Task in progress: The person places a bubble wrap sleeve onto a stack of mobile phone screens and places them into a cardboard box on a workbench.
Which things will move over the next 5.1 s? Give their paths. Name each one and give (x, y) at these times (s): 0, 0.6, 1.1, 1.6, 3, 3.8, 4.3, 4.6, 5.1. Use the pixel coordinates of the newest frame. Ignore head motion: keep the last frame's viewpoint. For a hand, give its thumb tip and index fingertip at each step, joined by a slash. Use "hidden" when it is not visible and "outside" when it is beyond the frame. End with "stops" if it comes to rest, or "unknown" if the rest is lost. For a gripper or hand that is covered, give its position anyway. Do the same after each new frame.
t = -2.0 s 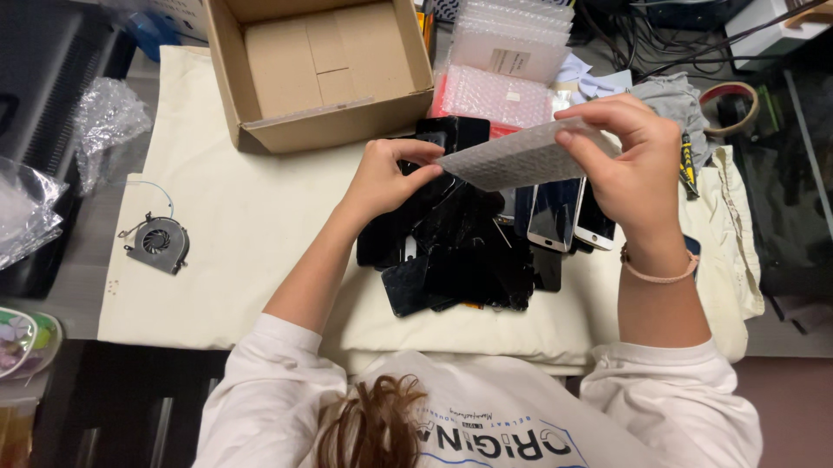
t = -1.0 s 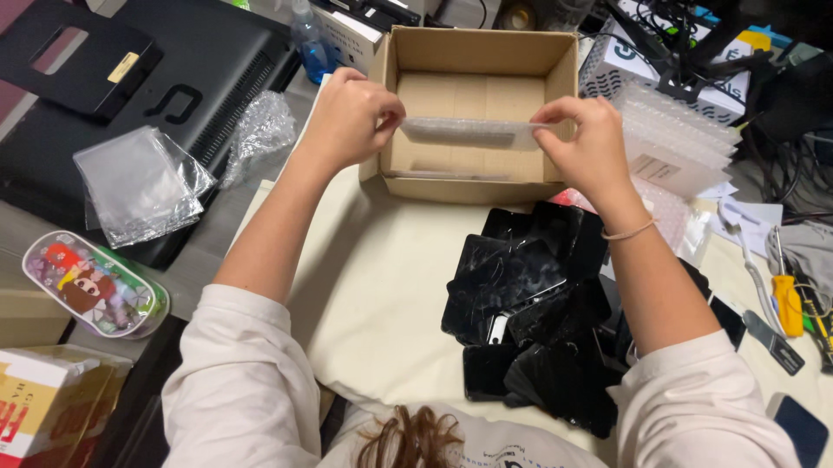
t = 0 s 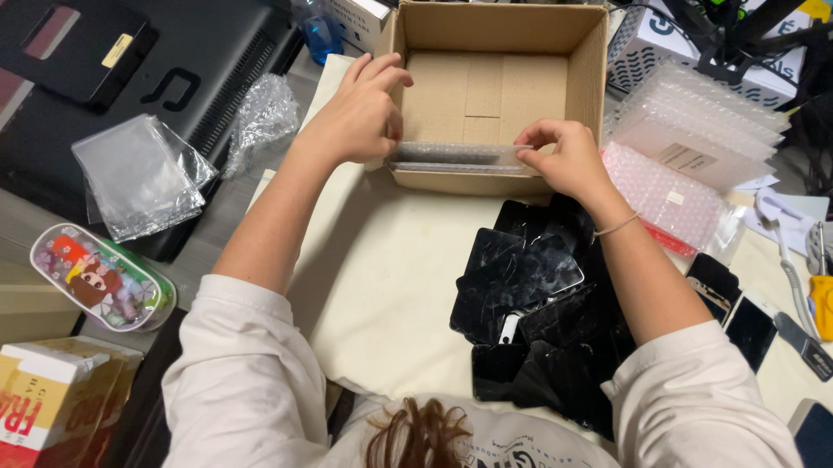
bubble-wrapped phone screen: (458, 155) (457, 155) (457, 165) (466, 186) stops
bubble wrap sleeve with white sticker: (661, 196) (661, 196) (661, 196) (661, 196) (726, 206) (656, 355) (599, 374) (547, 341) (515, 320)
left hand: (387, 140)/(390, 146) (388, 150)/(389, 148) (387, 160)/(391, 161) (562, 272)/(568, 268) (673, 212)/(677, 152) (573, 323)/(586, 279) (586, 420)/(661, 366) (555, 390)/(593, 327) (534, 383)/(541, 293)
right hand: (519, 152)/(519, 150) (515, 159)/(515, 152) (521, 163)/(515, 165) (559, 256)/(565, 242) (780, 248)/(779, 243) (723, 431)/(687, 362) outside/(597, 418) (662, 391)/(647, 368) (632, 409)/(646, 398)

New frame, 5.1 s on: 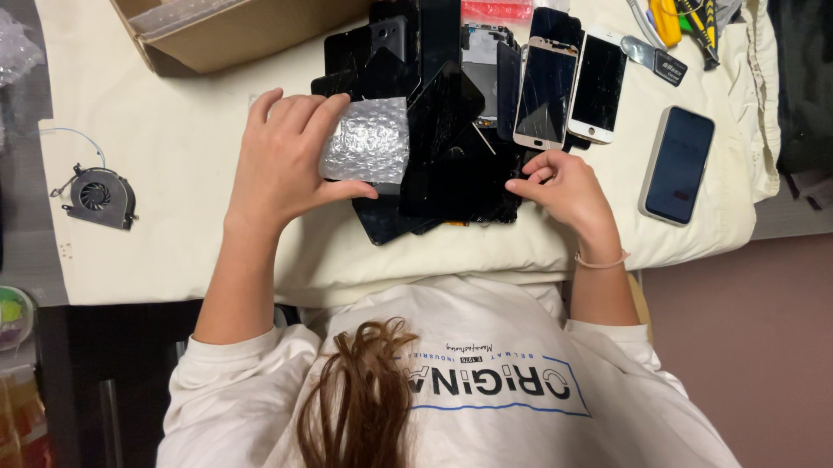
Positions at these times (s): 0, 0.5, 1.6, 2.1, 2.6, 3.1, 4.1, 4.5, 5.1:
bubble wrap sleeve with white sticker: (341, 140) (352, 136) (367, 132) (371, 113) (380, 121) (380, 115) (380, 116) (363, 132) (351, 136)
phone screen with silver back: (458, 189) (465, 188) (495, 165) (512, 157) (547, 120) (540, 126) (506, 179) (496, 154) (477, 151)
left hand: (386, 193)/(348, 98) (379, 178)/(357, 99) (394, 177)/(376, 98) (375, 158)/(382, 66) (390, 175)/(390, 75) (402, 171)/(392, 65) (386, 199)/(421, 68) (466, 233)/(396, 67) (439, 206)/(395, 76)
right hand: (515, 189)/(527, 175) (514, 185)/(530, 188) (555, 153)/(558, 156) (564, 155)/(563, 139) (600, 138)/(617, 116) (587, 142)/(603, 120) (555, 203)/(562, 221) (537, 143)/(528, 145) (557, 145)/(495, 149)

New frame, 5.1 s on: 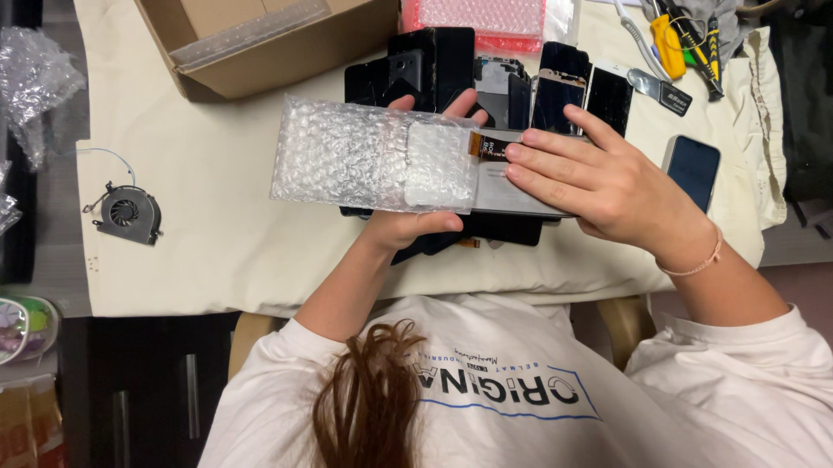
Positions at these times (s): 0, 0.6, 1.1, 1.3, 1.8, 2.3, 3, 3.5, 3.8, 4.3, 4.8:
bubble wrap sleeve with white sticker: (375, 156) (376, 162) (370, 167) (354, 163) (376, 158) (428, 169) (436, 154) (445, 144) (472, 147) (467, 139) (503, 114)
phone screen with silver back: (492, 172) (494, 179) (487, 179) (478, 168) (490, 168) (450, 175) (450, 159) (477, 160) (472, 153) (467, 144) (495, 119)
left hand: (456, 223)/(418, 102) (454, 225)/(413, 115) (450, 226)/(404, 118) (435, 216)/(383, 110) (461, 226)/(417, 107) (500, 243)/(467, 124) (518, 227)/(512, 101) (468, 206)/(467, 72) (512, 224)/(496, 99) (529, 202)/(483, 89) (477, 154)/(450, 108)
right hand: (568, 168)/(509, 171) (507, 220)/(485, 161) (498, 220)/(475, 163) (516, 242)/(524, 164) (584, 187)/(577, 177) (547, 198)/(537, 187) (542, 177)/(530, 179) (601, 168)/(581, 174) (580, 179)/(575, 184) (541, 175)/(552, 169) (586, 123)/(587, 133)

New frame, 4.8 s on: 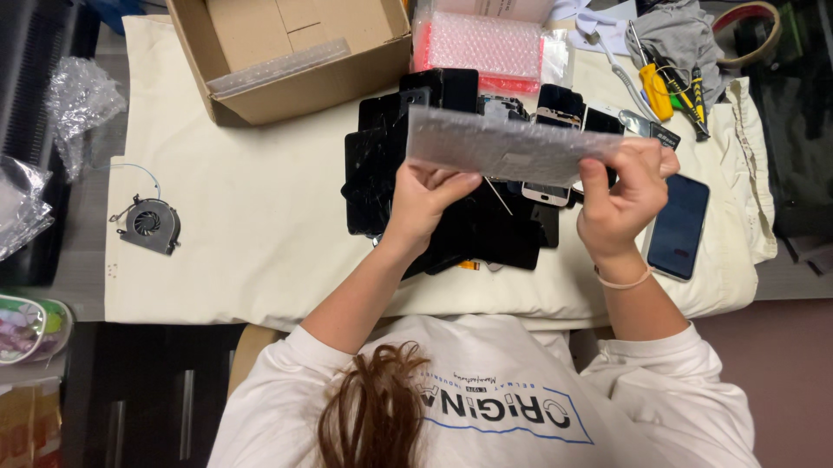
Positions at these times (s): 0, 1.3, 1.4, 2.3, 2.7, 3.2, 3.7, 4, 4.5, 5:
bubble wrap sleeve with white sticker: (508, 147) (294, 13) (296, 28) (304, 73) (299, 68) (271, 59) stops
phone screen with silver back: (500, 149) (262, 3) (265, 18) (277, 58) (277, 51) hidden hidden hidden hidden hidden
clear bubble wrap sleeve: (484, 45) (484, 45) (484, 45) (484, 45) (484, 45) (484, 45) (493, 39) (501, 34) (516, 46) (498, 121)
left hand: (483, 180)/(459, 140) (190, 8)/(185, 2) (195, 21)/(195, 14) (209, 66)/(217, 72) (228, 79)/(233, 53) (456, 131)/(467, 113) (477, 55)/(452, 29) (471, 35)/(446, 9) (444, 54)/(424, 19) (426, 142)/(424, 91)
right hand: (583, 155)/(585, 164) outside outside (331, 33)/(333, 37) (320, 29)/(328, 31) (464, 137)/(471, 125) (520, 68)/(542, 54) (531, 57)/(551, 49) (580, 62)/(583, 66) (538, 144)/(541, 137)

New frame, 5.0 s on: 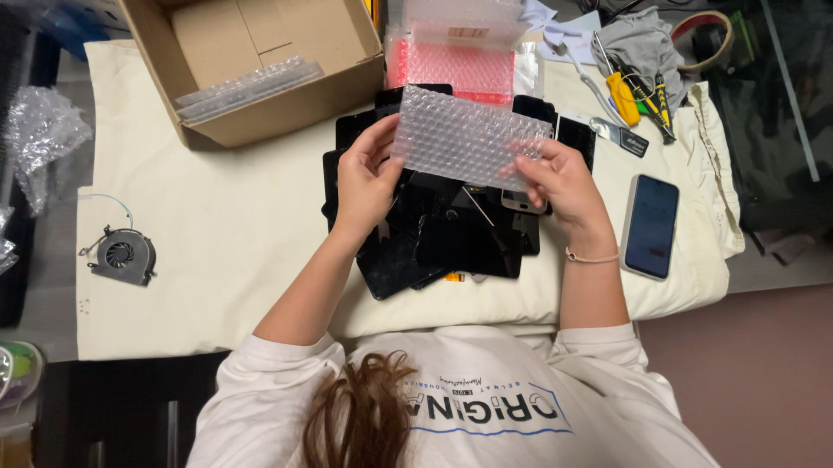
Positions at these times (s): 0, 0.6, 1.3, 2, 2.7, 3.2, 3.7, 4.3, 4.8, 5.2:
clear bubble wrap sleeve: (471, 138) (442, 191) (376, 171) (378, 177) (396, 177) (399, 175) (420, 174) (417, 185) (405, 197) (403, 194)
black phone screen with dark gray back: (469, 246) (469, 246) (468, 247) (471, 240) (554, 189) (551, 199) (535, 202) (514, 212) (507, 197) (500, 194)
left hand: (402, 160)/(397, 111) (470, 217)/(466, 150) (402, 184)/(386, 137) (431, 229)/(386, 137) (446, 230)/(410, 131) (447, 228)/(407, 126) (469, 209)/(441, 128) (449, 232)/(429, 147) (459, 245)/(405, 141) (456, 241)/(401, 145)
right hand: (512, 158)/(514, 150) (491, 240)/(480, 175) (502, 246)/(526, 264) (510, 243)/(510, 222) (595, 219)/(615, 202) (594, 222)/(606, 203) (570, 221)/(590, 199) (558, 229)/(567, 228) (550, 208)/(567, 215) (604, 212)/(576, 180)

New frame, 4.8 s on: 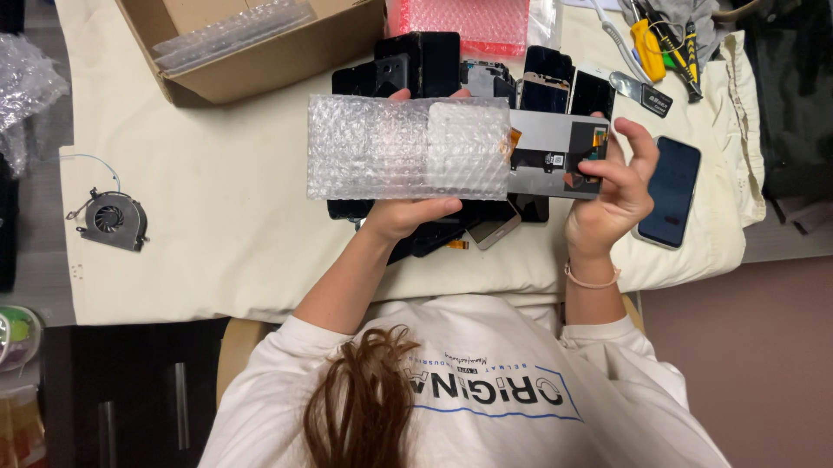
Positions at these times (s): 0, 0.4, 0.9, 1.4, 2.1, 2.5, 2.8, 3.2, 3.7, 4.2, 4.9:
clear bubble wrap sleeve: (409, 147) (406, 143) (425, 152) (446, 155) (457, 162) (458, 154) (493, 134) (468, 153) (289, 22) outside outside
black phone screen with dark gray back: (518, 152) (510, 150) (486, 156) (462, 159) (461, 163) (458, 156) (490, 136) (465, 155) (290, 26) outside (225, 2)
left hand: (466, 202)/(408, 84) (463, 198)/(404, 88) (478, 210)/(434, 91) (491, 208)/(451, 93) (494, 209)/(450, 101) (513, 196)/(456, 114) (463, 171)/(429, 123) (406, 125)/(402, 102) (184, 20)/(181, 15) outside (153, 9)/(155, 7)
right hand: (566, 162)/(584, 170) (624, 168)/(594, 133) (572, 167)/(561, 152) (540, 172)/(539, 165) (530, 179)/(538, 163) (509, 184)/(525, 146) (570, 142)/(579, 131) (544, 130)/(553, 121) outside outside outside

